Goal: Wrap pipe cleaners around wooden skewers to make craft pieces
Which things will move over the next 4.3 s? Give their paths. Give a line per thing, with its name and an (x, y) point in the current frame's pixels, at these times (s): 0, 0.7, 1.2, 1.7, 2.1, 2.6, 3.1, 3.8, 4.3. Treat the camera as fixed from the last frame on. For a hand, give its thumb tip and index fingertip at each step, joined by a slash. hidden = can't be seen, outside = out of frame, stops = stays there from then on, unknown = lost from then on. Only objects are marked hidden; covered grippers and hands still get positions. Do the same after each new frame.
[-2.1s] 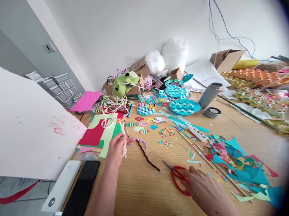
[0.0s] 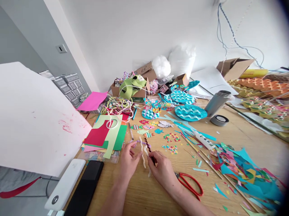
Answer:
dark brown pipe cleaner: (149, 149) (147, 120) (146, 128) (167, 137) (164, 126) (163, 134) (156, 130) (152, 128) (164, 117)
white pipe cleaner: (147, 154) (151, 136) (142, 135) (163, 143) (175, 149) (168, 148) (154, 132) (151, 131) (158, 119)
left hand: (143, 152)/(139, 143) (142, 117)/(143, 117) (139, 114)/(140, 113) (157, 120)/(157, 120) (164, 122)/(164, 122) (155, 120)/(157, 121) (146, 116)/(146, 117) (141, 114)/(140, 113) (164, 127)/(164, 130)
right hand: (149, 157)/(147, 160) (156, 136)/(151, 129) (158, 137)/(151, 136) (162, 127)/(154, 137) (161, 126)/(163, 138) (158, 131)/(159, 140) (157, 136)/(158, 145) (159, 139)/(158, 147) (167, 129)/(165, 139)

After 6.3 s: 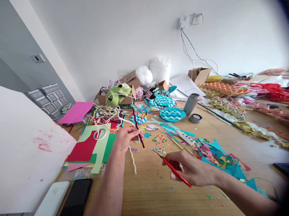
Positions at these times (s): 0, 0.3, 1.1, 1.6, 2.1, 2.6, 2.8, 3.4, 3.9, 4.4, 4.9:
red-handled scissors: (172, 167) (163, 154) (160, 152) (161, 156) (162, 158) (164, 159) (163, 159) (161, 158) (162, 159) (164, 160) (165, 160)
dark brown pipe cleaner: (138, 128) (139, 129) (141, 130) (143, 135) (143, 135) (145, 136) stops
white pipe cleaner: (131, 123) (133, 124) (135, 125) (138, 128) (138, 128) (140, 129) (140, 129) stops
left hand: (143, 131)/(142, 134) (144, 132)/(144, 137) (147, 135)/(146, 138) (148, 139)/(146, 142) (149, 139)/(146, 143) (151, 140)/(148, 144) stops
right hand: (167, 177)/(170, 173) (160, 161)/(169, 157) (156, 158)/(166, 158) (156, 158)/(169, 160) (156, 159)/(172, 162) (158, 161)/(174, 164) (158, 162)/(171, 163) (156, 163)/(170, 163) (156, 164)/(172, 164) (157, 164)/(174, 167) (160, 165)/(172, 168)

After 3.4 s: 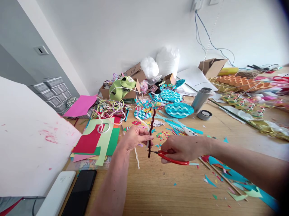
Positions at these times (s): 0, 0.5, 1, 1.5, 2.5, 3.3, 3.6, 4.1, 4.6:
red-handled scissors: (167, 157) (168, 158) (171, 159) (172, 159) (170, 161) (178, 191) (178, 193) (179, 190) (179, 190)
dark brown pipe cleaner: (151, 133) (152, 133) (152, 133) (152, 131) (151, 128) (131, 155) (129, 155) (132, 156) (132, 166)
purple pipe cleaner: (137, 146) (137, 146) (137, 146) (137, 146) (137, 146) (137, 146) (137, 146) (137, 146) (128, 143)
white pipe cleaner: (146, 125) (146, 125) (147, 125) (147, 125) (147, 125) (129, 151) (127, 151) (128, 153) hidden
left hand: (157, 138)/(153, 141) (157, 139)/(154, 142) (158, 138)/(154, 142) (157, 139)/(154, 142) (157, 136)/(153, 140) (132, 159)/(132, 165) (132, 155)/(133, 162) (130, 152)/(128, 163) (138, 157)/(138, 149)
right hand: (161, 161)/(176, 161) (161, 162)/(178, 162) (163, 162)/(181, 166) (165, 163)/(178, 166) (163, 166)/(174, 169) (186, 187)/(184, 190) (187, 192)/(186, 197) (156, 161)/(154, 157) (136, 141)/(137, 144)

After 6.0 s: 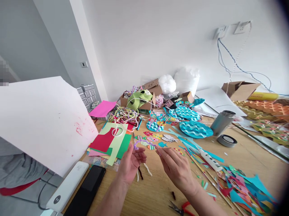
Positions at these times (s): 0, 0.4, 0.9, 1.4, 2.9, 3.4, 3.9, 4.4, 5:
purple pipe cleaner: (137, 148) (154, 148) (168, 152) (168, 149) (201, 167) (194, 163) (174, 157) (180, 148) (183, 163)
white pipe cleaner: (147, 169) (147, 169) (147, 169) (147, 169) (147, 160) (144, 167) (179, 155) (183, 151) (188, 151)
left hand: (133, 143)/(143, 149) (144, 153)/(145, 149) (153, 167)/(151, 171) (155, 165)/(154, 169) (142, 154)/(142, 157) (141, 151)/(142, 154) (163, 134)/(162, 139) (167, 133)/(165, 133) (174, 137)/(173, 138)
right hand: (161, 155)/(155, 148) (170, 143)/(166, 146) (186, 131)/(182, 138) (186, 130)/(181, 132) (205, 128)/(198, 133) (188, 137)/(179, 130) (168, 146)/(167, 148) (177, 137)/(175, 140) (175, 137)/(172, 137)

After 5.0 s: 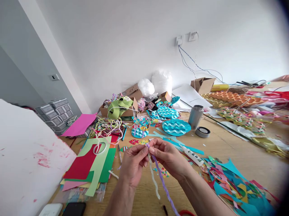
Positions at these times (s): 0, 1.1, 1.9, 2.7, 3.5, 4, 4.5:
red-handled scissors: (185, 213) (185, 213) (185, 213) (185, 213) outside outside (185, 201)
purple pipe cleaner: (161, 178) (142, 159) (138, 155) (139, 147) (141, 152) (140, 150) (142, 154)
white pipe cleaner: (153, 175) (134, 150) (129, 150) (129, 136) (133, 136) (134, 136) (138, 138)
left hand: (149, 148)/(150, 148) (127, 138)/(125, 136) (117, 137)/(115, 137) (140, 147)/(141, 150) (143, 150)/(141, 155) (144, 153)/(142, 156) (145, 158)/(143, 161)
right hand: (150, 149)/(149, 148) (141, 161)/(136, 161) (140, 156)/(140, 164) (152, 160)/(153, 165) outside unknown

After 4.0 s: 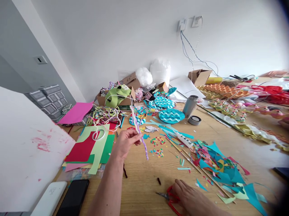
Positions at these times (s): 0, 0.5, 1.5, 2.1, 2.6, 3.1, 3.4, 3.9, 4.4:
red-handled scissors: (174, 186) (180, 169) (168, 158) (167, 160) (167, 157) (168, 159) (170, 160) (173, 167) (168, 210)
purple pipe cleaner: (140, 133) (143, 136) (146, 140) (150, 143) (150, 140) (154, 141) (154, 138) (154, 134) (135, 124)
white pipe cleaner: (135, 121) (139, 123) (145, 128) (149, 131) (146, 128) (153, 128) (151, 130) (152, 131) (134, 121)
left hand: (144, 135)/(142, 138) (145, 140)/(143, 142) (149, 146)/(147, 148) (151, 151)/(148, 154) (151, 144)/(149, 145) (156, 146)/(152, 148) (156, 147)/(152, 150) (155, 147)/(150, 152) (139, 135)/(136, 140)

